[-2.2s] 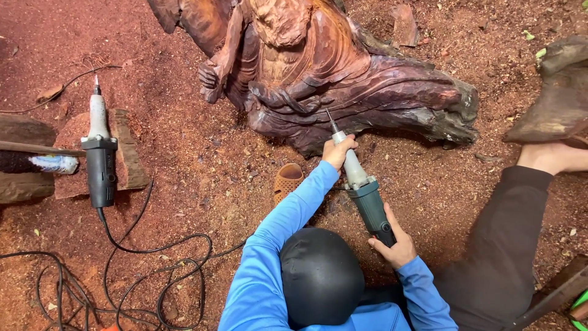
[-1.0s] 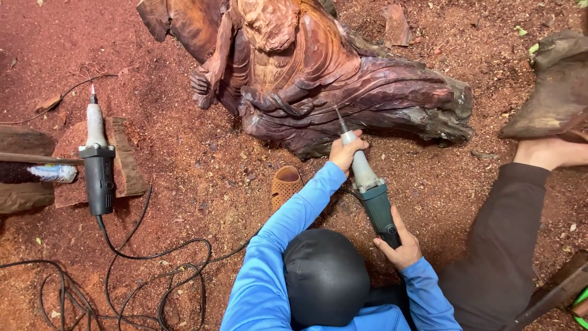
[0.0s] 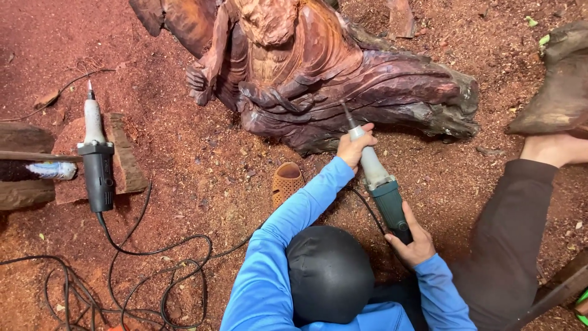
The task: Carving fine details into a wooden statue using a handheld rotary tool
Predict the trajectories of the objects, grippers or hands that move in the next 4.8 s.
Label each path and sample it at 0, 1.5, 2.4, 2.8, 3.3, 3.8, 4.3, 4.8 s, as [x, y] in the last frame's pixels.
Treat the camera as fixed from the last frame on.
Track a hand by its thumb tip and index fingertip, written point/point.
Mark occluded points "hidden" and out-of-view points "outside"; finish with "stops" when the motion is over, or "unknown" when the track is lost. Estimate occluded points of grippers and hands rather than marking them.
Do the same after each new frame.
green and silver rotary tool: [381, 185] [341, 184] [339, 185] [340, 187] [345, 187] [358, 186] [359, 184] [346, 184]
left hand: [378, 140]/[373, 125] [324, 142]/[323, 132] [327, 142]/[324, 132] [329, 142]/[325, 133] [336, 143]/[333, 134] [357, 142]/[351, 135] [356, 142]/[349, 135] [331, 144]/[334, 140]
right hand: [385, 237]/[403, 202] [356, 234]/[361, 194] [351, 235]/[359, 197] [350, 236]/[361, 198] [351, 237]/[363, 199] [358, 236]/[376, 200] [359, 234]/[376, 198] [357, 232]/[366, 197]

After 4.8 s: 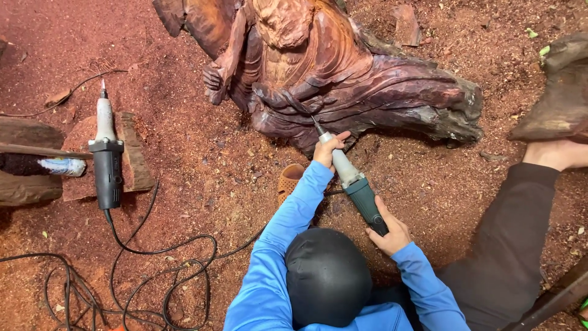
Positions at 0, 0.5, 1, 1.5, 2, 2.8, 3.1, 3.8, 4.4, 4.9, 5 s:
green and silver rotary tool: [355, 183] [361, 183] [373, 187] [381, 190] [382, 190] [401, 182] [399, 184] [418, 177] [420, 174] [397, 179] [397, 178]
left hand: [341, 144]/[344, 140] [352, 142]/[351, 133] [363, 145]/[364, 137] [372, 148]/[373, 138] [372, 149]/[374, 137] [400, 137]/[405, 132] [389, 143]/[395, 134] [413, 128]/[413, 127] [413, 124]/[414, 125] [380, 137]/[380, 132] [382, 136]/[382, 131]
right hand: [365, 231]/[374, 196] [366, 231]/[379, 196] [382, 238]/[396, 203] [388, 239]/[402, 205] [392, 240]/[404, 204] [402, 234]/[421, 201] [409, 237]/[422, 201] [425, 235]/[441, 196] [428, 235]/[445, 193] [420, 236]/[425, 194] [418, 235]/[425, 194]

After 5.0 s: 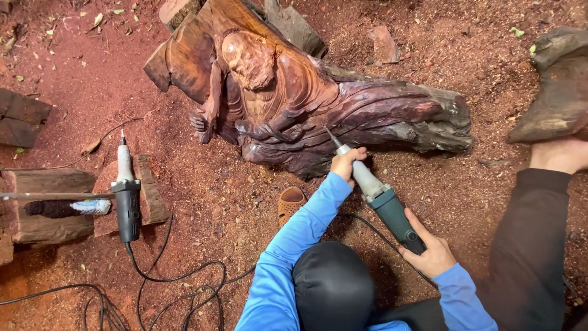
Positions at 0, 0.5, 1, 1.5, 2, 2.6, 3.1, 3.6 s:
green and silver rotary tool: [379, 196] [369, 208] [332, 205] [343, 205] [347, 209] [328, 211] [339, 227] [297, 235]
left hand: [360, 155]/[363, 150] [352, 167]/[351, 157] [312, 169]/[314, 159] [326, 166]/[327, 160] [336, 168]/[333, 162] [316, 171]/[313, 161] [334, 189]/[342, 184] [279, 199]/[284, 190]
right hand: [406, 253]/[409, 210] [391, 262]/[395, 223] [359, 258]/[357, 218] [360, 260]/[366, 219] [360, 265]/[372, 225] [341, 265]/[352, 225] [350, 288]/[360, 243] [343, 300]/[343, 261]

